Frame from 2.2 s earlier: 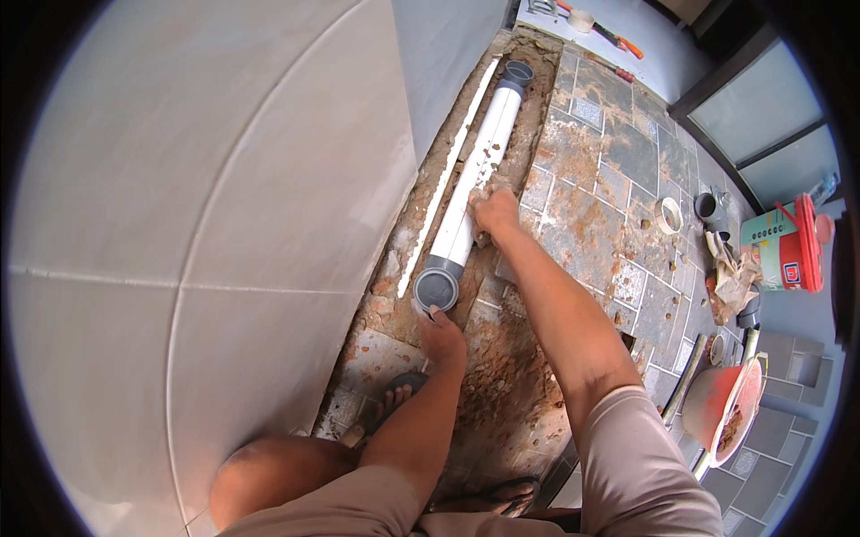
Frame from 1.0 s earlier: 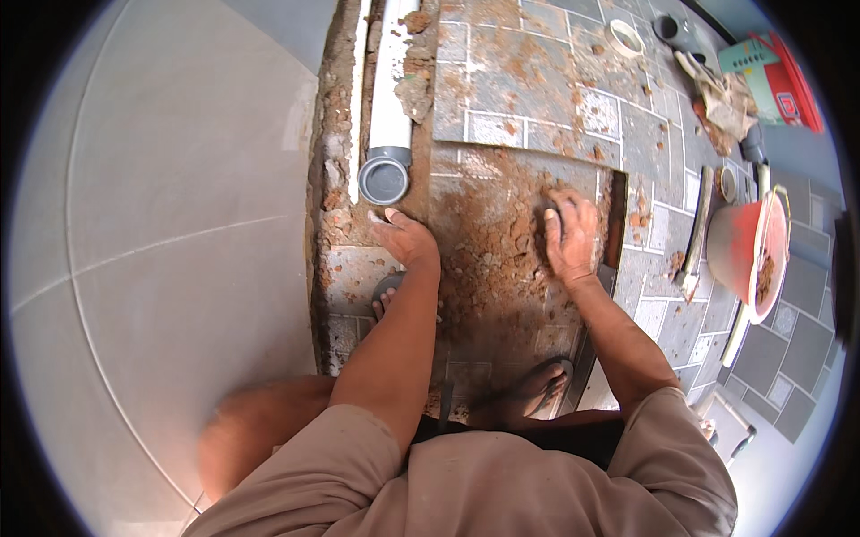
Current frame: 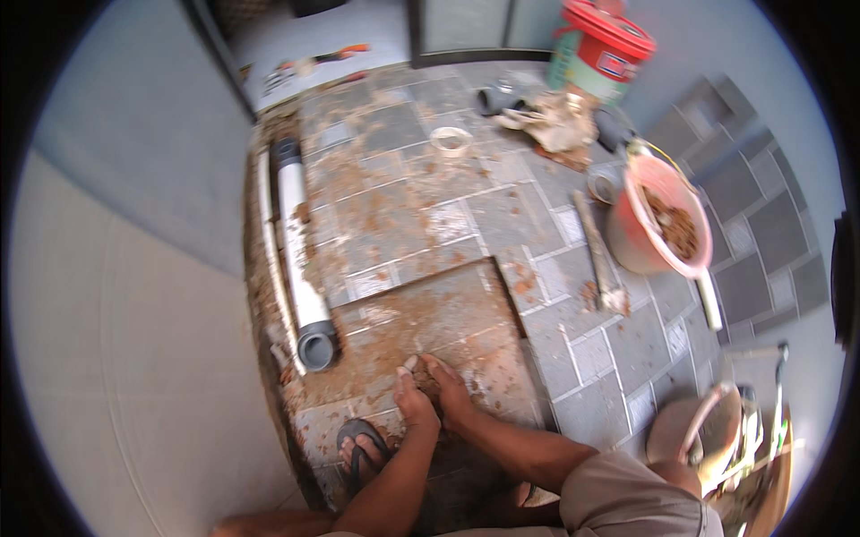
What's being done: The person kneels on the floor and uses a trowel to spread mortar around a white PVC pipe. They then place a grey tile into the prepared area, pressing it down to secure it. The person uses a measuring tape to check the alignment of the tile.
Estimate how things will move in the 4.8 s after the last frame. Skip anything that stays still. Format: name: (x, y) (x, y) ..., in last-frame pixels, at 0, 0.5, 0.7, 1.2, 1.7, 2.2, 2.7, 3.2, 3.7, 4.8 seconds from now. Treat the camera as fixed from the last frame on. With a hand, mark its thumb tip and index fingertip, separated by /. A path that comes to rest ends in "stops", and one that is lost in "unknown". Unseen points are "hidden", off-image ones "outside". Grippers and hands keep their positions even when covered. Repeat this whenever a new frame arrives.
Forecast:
left hand: (401, 372)/(412, 361) (366, 288)/(384, 273) (306, 251)/(324, 235) (248, 235)/(264, 234) (289, 273)/(288, 259) (294, 278)/(284, 261) (269, 258)/(267, 251) (322, 337)/(322, 330) (388, 324)/(373, 299) (384, 343)/(371, 317)
right hand: (430, 364)/(420, 357) (419, 278)/(401, 273) (353, 235)/(339, 234) (291, 199)/(285, 206) (306, 261)/(305, 252) (310, 254)/(309, 248) (456, 489)/(424, 480) (415, 400)/(392, 386) (398, 325)/(394, 307) (570, 288)/(589, 276)

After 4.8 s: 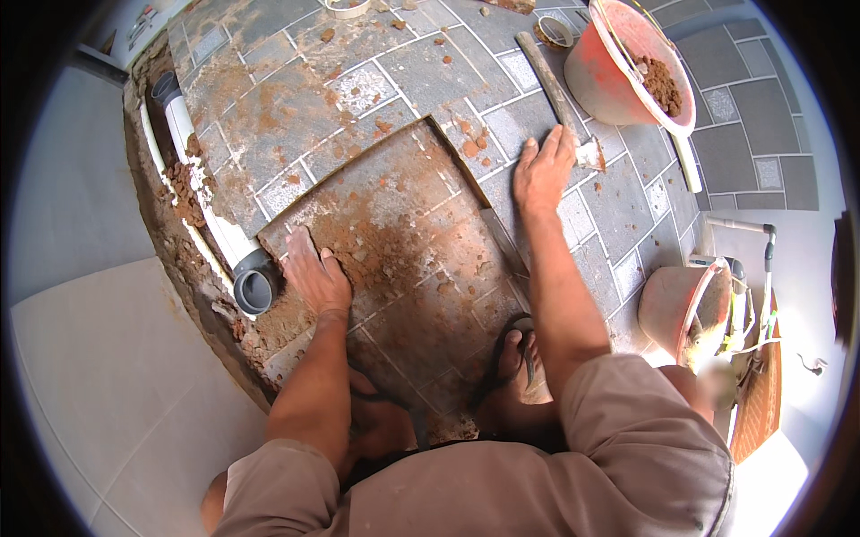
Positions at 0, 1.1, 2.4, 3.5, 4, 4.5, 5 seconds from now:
wooden-handled hatchet hammer: (558, 101) (556, 102) (531, 100) stops
left hand: (324, 253)/(301, 228) (326, 252)/(301, 227) (327, 253)/(302, 226) (323, 251)/(285, 234) (318, 251)/(309, 227) (317, 270)/(334, 253) (287, 251)/(298, 231)
right hand: (531, 142)/(553, 126) (562, 133)/(559, 135) (413, 180)/(438, 150) (317, 227)/(306, 208) (336, 252)/(324, 232) (356, 255)/(341, 243) (321, 236)/(301, 232)

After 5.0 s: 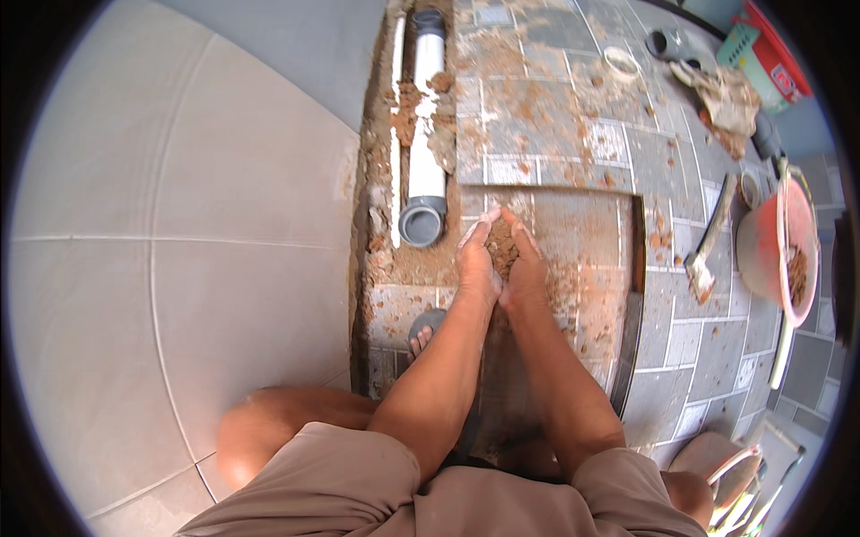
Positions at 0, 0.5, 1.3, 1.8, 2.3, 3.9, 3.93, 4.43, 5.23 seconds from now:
left hand: (479, 216)/(496, 209) (349, 87)/(371, 82) (406, 153)/(421, 163) (503, 255)/(495, 222) (504, 270)/(510, 253) (558, 226)/(565, 216) (575, 250)/(582, 241) (638, 254)/(657, 232) (491, 121)/(489, 99)
right hand: (517, 225)/(501, 211) (444, 63)/(436, 68) (480, 339)/(481, 302) (517, 313)/(552, 278) (522, 274)/(516, 254) (678, 277)/(680, 240) (679, 278)/(680, 242) (690, 301)/(692, 276) (657, 266)/(685, 240)

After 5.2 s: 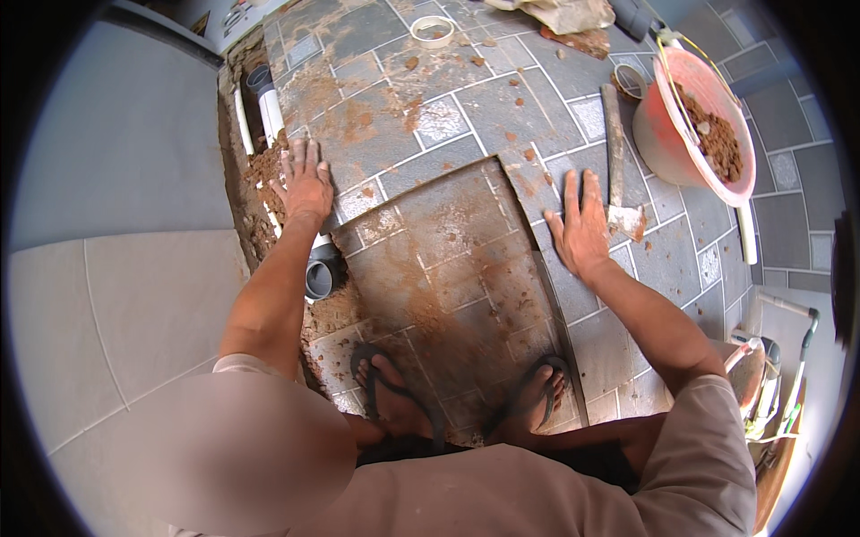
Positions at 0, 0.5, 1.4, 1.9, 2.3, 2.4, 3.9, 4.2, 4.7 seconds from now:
left hand: (330, 162)/(322, 140) (339, 140)/(318, 123) (337, 157)/(310, 139) (349, 157)/(325, 129) (343, 146)/(345, 117) (329, 137)/(322, 112) (359, 150)/(363, 123) (343, 160)/(344, 133) (332, 156)/(325, 148)
right hand: (549, 213)/(567, 174) (397, 112)/(420, 84) (389, 104)/(416, 80) (378, 85)/(388, 68) (435, 115)/(441, 87) (435, 115)/(442, 88) (432, 116)/(441, 89) (400, 152)/(406, 121) (480, 292)/(498, 269)

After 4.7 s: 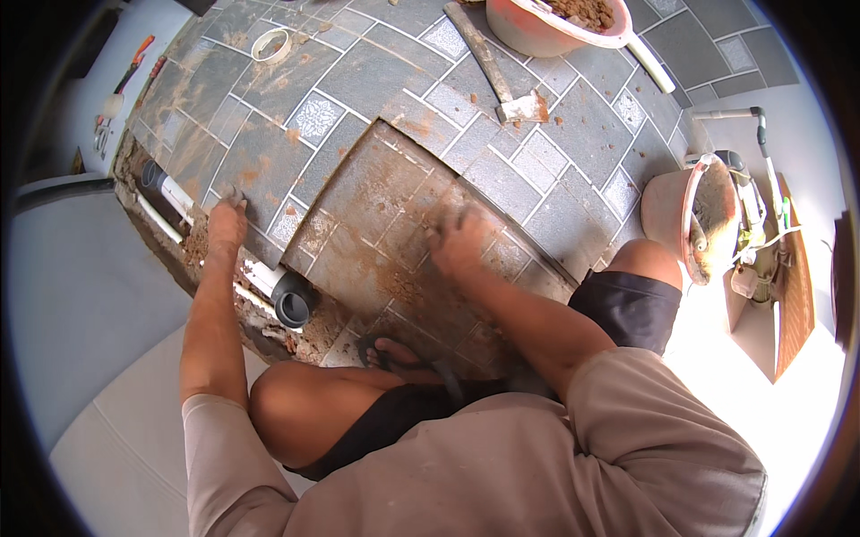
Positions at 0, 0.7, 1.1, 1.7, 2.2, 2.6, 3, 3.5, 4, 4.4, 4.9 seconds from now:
left hand: (246, 198)/(237, 195) (379, 199)/(365, 191) (494, 209)/(474, 195) (543, 253)/(543, 247) (424, 178)/(420, 190) (488, 203)/(489, 203) (483, 189)/(489, 194) (485, 185)/(486, 190) (467, 201)/(462, 209) (456, 200)/(444, 202) (457, 195)/(458, 204)
right hand: (431, 238)/(437, 211) (414, 284)/(413, 284) (450, 324)/(450, 305) (459, 325)/(455, 310) (507, 294)/(512, 289) (566, 262)/(556, 259) (559, 247)/(551, 245) (561, 250)/(551, 243) (558, 226)/(551, 233) (558, 136)/(564, 129) (503, 107)/(518, 98)

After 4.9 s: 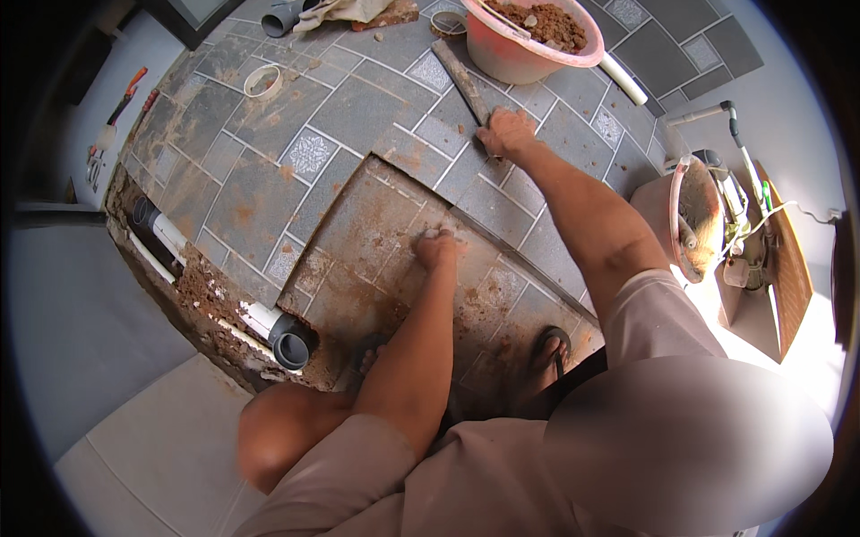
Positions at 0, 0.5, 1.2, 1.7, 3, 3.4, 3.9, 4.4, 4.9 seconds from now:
wooden-handled hatchet hammer: (474, 102) (626, 148) (604, 302) (599, 309) (599, 323) (602, 331) (619, 323) (618, 319) (605, 315)
long grey tile strip: (517, 259) (524, 260) (530, 264) (536, 267) stops
left hand: (444, 227)/(446, 235) (459, 207)/(464, 232) (472, 214)/(468, 227) (488, 224)/(480, 232) (485, 225)/(479, 233) (486, 224)/(473, 230) stops
right hand: (482, 133)/(495, 123) (661, 205)/(639, 174) (619, 334)/(614, 315) (609, 345)/(606, 324) (609, 347)/(605, 329) (609, 363)/(605, 345) (617, 364)/(617, 342) (614, 363)/(614, 339) (615, 354)/(614, 331)

